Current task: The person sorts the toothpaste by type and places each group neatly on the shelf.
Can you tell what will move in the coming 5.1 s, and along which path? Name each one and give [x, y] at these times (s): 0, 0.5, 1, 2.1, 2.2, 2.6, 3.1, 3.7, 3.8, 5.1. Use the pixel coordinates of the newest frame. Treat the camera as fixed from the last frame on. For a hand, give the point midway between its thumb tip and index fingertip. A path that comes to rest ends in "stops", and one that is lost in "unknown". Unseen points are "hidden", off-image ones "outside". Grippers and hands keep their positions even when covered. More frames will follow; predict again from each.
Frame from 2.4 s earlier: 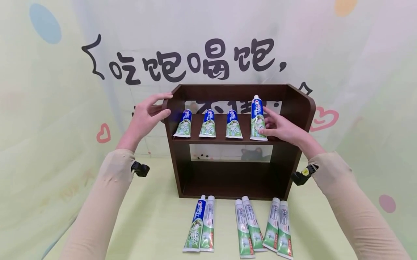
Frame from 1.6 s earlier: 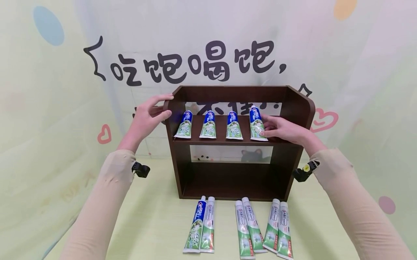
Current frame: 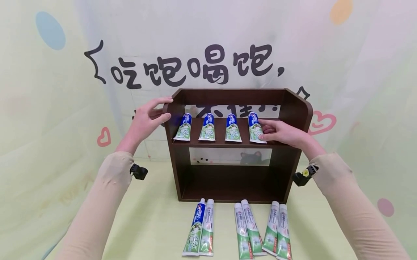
right hand: [250, 128] [250, 128] [250, 128] [245, 125] [242, 129] [225, 151] [205, 171] [197, 185] [195, 188] [196, 213]

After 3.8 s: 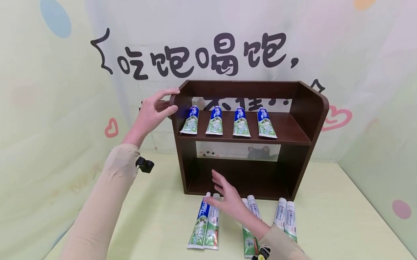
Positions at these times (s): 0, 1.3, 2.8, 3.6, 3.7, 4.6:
white and green toothpaste tube: [213, 222] [217, 224] [232, 229] stops
right hand: [201, 183] [202, 208] [189, 210] [185, 218] [186, 217] [195, 216]

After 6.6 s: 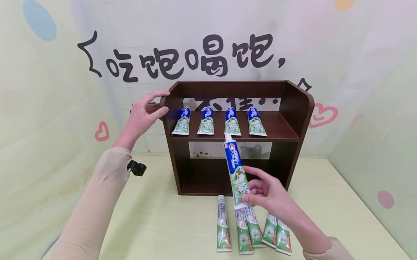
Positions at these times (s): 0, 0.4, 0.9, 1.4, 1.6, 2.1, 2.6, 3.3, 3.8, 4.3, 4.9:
blue and green toothpaste tube: [238, 173] [250, 159] [267, 142] [280, 129] [282, 125] [284, 126] [283, 128] [283, 130] [283, 129] [283, 126] [283, 124]
right hand: [234, 180] [247, 168] [264, 153] [276, 140] [278, 136] [280, 135] [280, 135] [281, 136] [281, 137] [282, 135] [282, 133]

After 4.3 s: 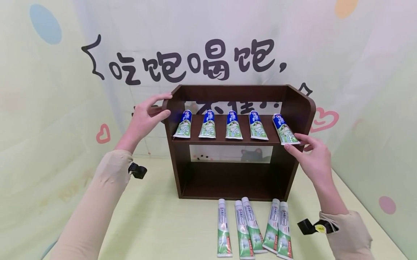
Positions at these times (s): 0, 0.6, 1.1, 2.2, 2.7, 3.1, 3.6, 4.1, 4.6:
right hand: [283, 139] [283, 137] [283, 136] [284, 147] [281, 170] [280, 187] [280, 207] [274, 220] [273, 221]

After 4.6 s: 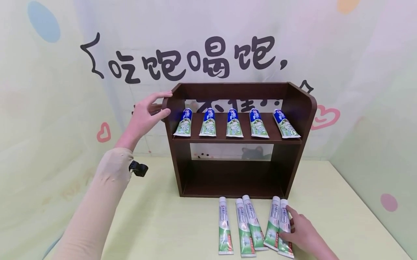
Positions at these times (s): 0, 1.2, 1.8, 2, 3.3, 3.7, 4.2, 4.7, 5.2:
white and green toothpaste tube: [285, 228] [282, 219] [272, 205] [269, 202] [241, 178] [231, 174] [221, 169] [213, 167] [206, 166]
right hand: [274, 219] [274, 210] [264, 195] [261, 192] [236, 173] [226, 169] [217, 166] [209, 164] [201, 163]

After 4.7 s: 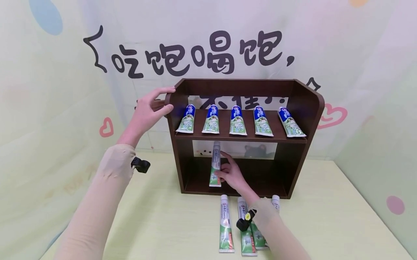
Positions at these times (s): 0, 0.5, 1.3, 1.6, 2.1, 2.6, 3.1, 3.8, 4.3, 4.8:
white and green toothpaste tube: [216, 165] [208, 163] [196, 169] [197, 171] [195, 172] [193, 175] stops
right hand: [211, 161] [204, 160] [193, 167] [192, 170] [191, 172] [188, 175] [187, 176] [186, 176] [190, 171] [208, 163]

